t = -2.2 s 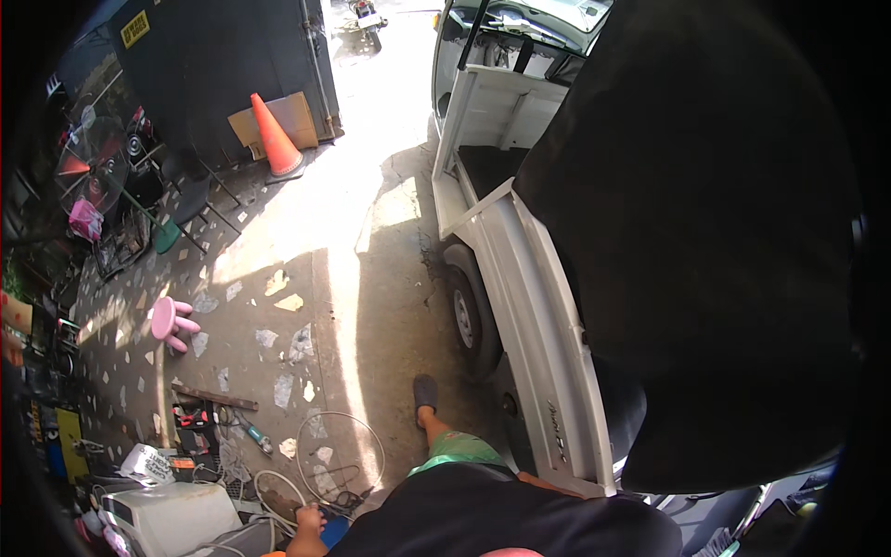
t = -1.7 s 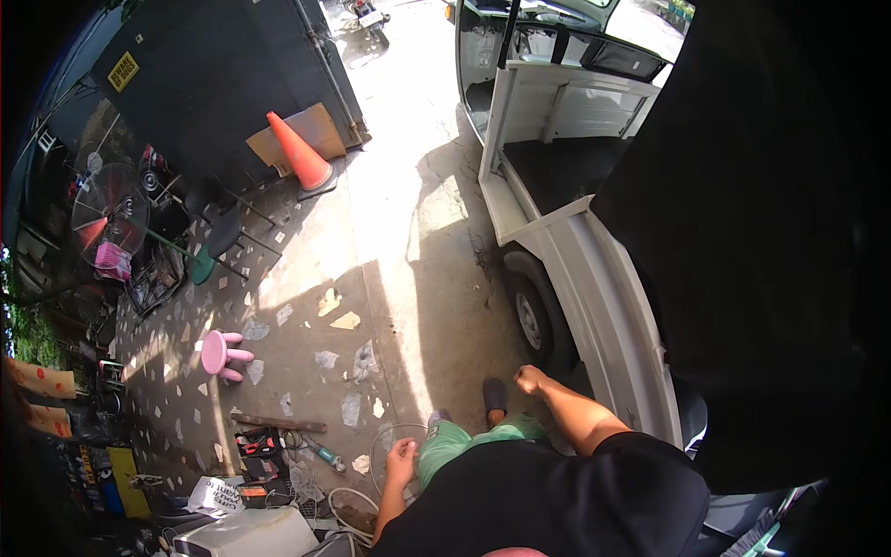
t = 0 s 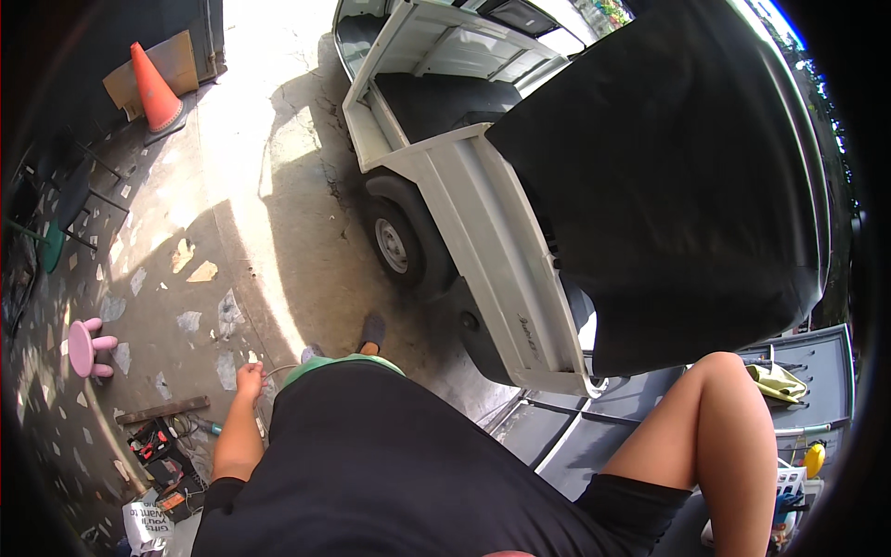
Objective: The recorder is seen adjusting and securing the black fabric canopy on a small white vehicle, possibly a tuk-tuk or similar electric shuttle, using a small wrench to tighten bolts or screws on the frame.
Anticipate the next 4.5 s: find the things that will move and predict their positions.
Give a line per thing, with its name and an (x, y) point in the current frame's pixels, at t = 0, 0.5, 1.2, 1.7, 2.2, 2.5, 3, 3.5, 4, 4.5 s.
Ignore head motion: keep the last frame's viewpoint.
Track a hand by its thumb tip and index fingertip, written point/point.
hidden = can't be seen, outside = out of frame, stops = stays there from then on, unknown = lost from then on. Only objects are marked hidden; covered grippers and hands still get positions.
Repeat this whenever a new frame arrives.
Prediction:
small silver wrench: hidden hidden hidden (392, 250) (405, 241) (407, 250) (410, 268) (385, 218) (525, 268) (538, 271)
black fabric canopy: (668, 195) (668, 195) (668, 195) (668, 195) (668, 195) (668, 195) (668, 195) (668, 195) (668, 195) (607, 184)
left hand: (261, 360)/(262, 365) (253, 367)/(253, 373) (263, 331)/(261, 333) (299, 266)/(304, 261) (364, 206)/(371, 201) (348, 203)/(355, 196) (317, 178)/(325, 176) (346, 183)/(348, 172) (361, 211)/(355, 205) (484, 137)/(481, 119)

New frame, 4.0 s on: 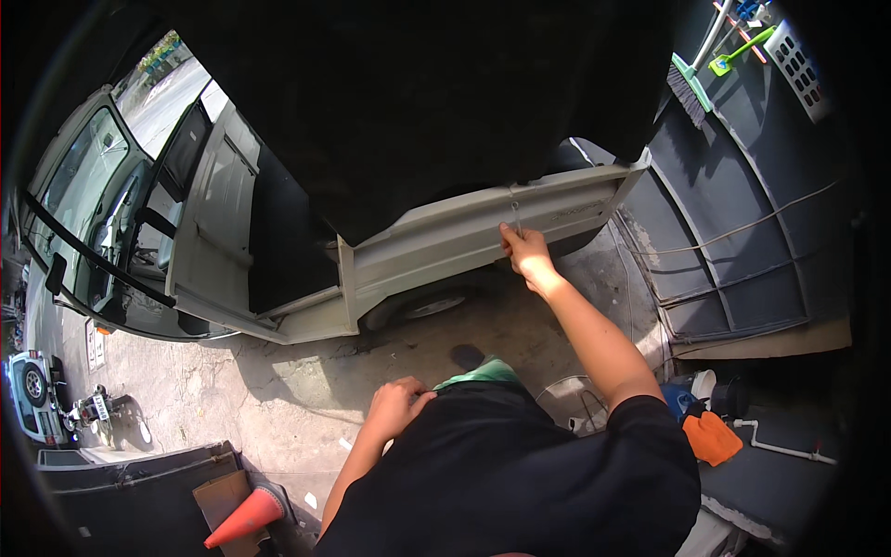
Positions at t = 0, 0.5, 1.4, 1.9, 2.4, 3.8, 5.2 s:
small silver wrench: (515, 216) (518, 197) (533, 208) (537, 205) (595, 153) hidden hidden
black fabric canopy: (439, 97) (448, 97) (448, 122) (433, 130) (441, 109) (405, 87) (411, 66)
left hand: (435, 396)/(425, 395) (352, 241)/(326, 236) (341, 221)/(337, 226) (343, 217)/(343, 220) (345, 220)/(352, 220) (365, 214)/(355, 224) (363, 214)/(356, 225)
right hand: (501, 224)/(502, 245) (495, 184)/(490, 193) (510, 200)/(519, 225) (557, 176)/(547, 196) (584, 148)/(590, 163) (583, 138)/(585, 157) (580, 138)/(582, 158)

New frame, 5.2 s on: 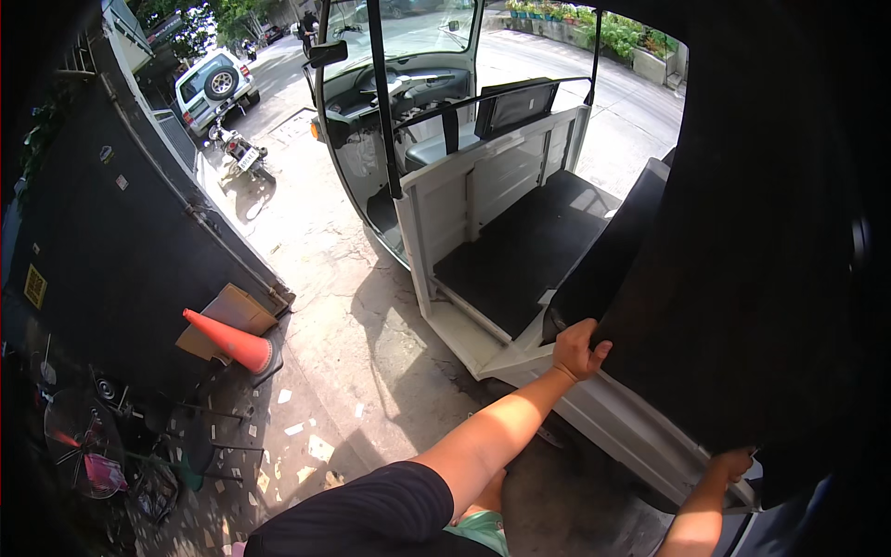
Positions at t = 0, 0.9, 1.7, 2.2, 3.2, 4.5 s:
black fabric canopy: (752, 278) (763, 285) (745, 273) (763, 285) (650, 176) (650, 176)
left hand: (613, 339)/(593, 334) (614, 339)/(596, 333) (616, 340)/(596, 334) (617, 339)/(597, 334) (590, 365)/(596, 338) (497, 88)/(495, 86)
right hand: (757, 440)/(741, 454) (756, 441)/(742, 454) (756, 436)/(741, 451) (758, 440)/(745, 453) (672, 506)/(669, 507) (514, 145)/(511, 141)

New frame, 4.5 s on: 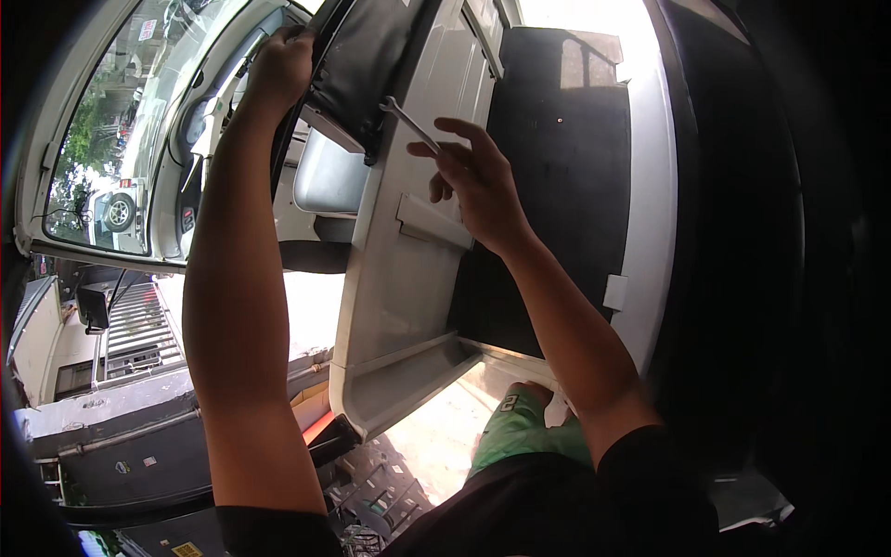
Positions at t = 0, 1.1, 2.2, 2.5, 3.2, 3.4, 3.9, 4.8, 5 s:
small silver wrench: (415, 128) (343, 81) (352, 85) (351, 77) (346, 68) (344, 66) (357, 104) (351, 113) (373, 108)
left hand: (311, 35)/(306, 30) (302, 25)/(307, 24) (319, 19)/(313, 28) (319, 19)/(316, 27) (322, 18)/(307, 26) (318, 19)/(306, 30) (326, 16)/(304, 30) (335, 16)/(305, 31) (360, 14)/(318, 20)
right hand: (445, 151)/(429, 140) (364, 83)/(360, 81) (374, 87)/(376, 94) (364, 75)/(365, 71) (360, 60)/(363, 43) (363, 63)/(362, 54) (375, 116)/(376, 135) (370, 121)/(373, 152) (393, 118)/(396, 150)

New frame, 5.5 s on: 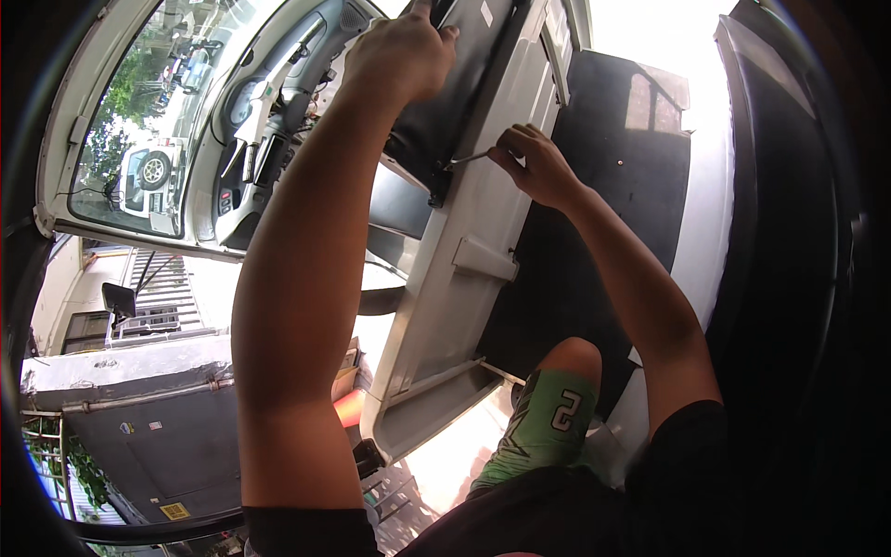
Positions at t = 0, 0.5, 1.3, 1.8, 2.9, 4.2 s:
small silver wrench: (472, 157) (448, 143) (446, 149) (455, 154) (447, 155) (480, 145)
right hand: (493, 149)/(505, 150) (460, 122)/(458, 110) (455, 129)/(448, 124) (465, 150)/(474, 141) (481, 136)/(469, 139) (507, 144)/(509, 139)

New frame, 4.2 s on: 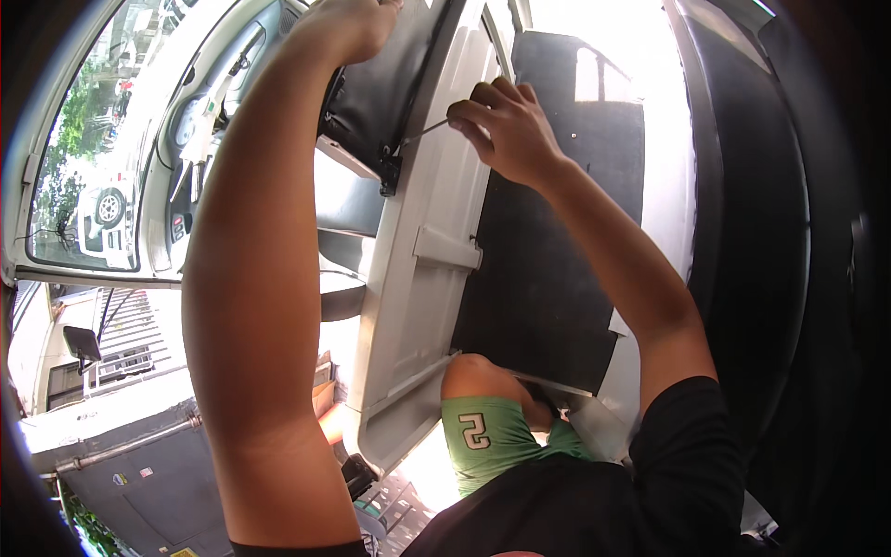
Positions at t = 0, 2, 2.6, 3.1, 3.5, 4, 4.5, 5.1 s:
small silver wrench: (429, 128) (395, 134) (388, 131) (388, 129) (416, 136) (397, 130) (391, 127) (418, 117)
right hand: (457, 123)/(458, 118) (420, 117)/(421, 111) (397, 102)/(388, 100) (398, 99)/(394, 92) (439, 130)/(441, 127) (426, 106)/(415, 105) (403, 92)/(400, 89) (442, 98)/(440, 93)

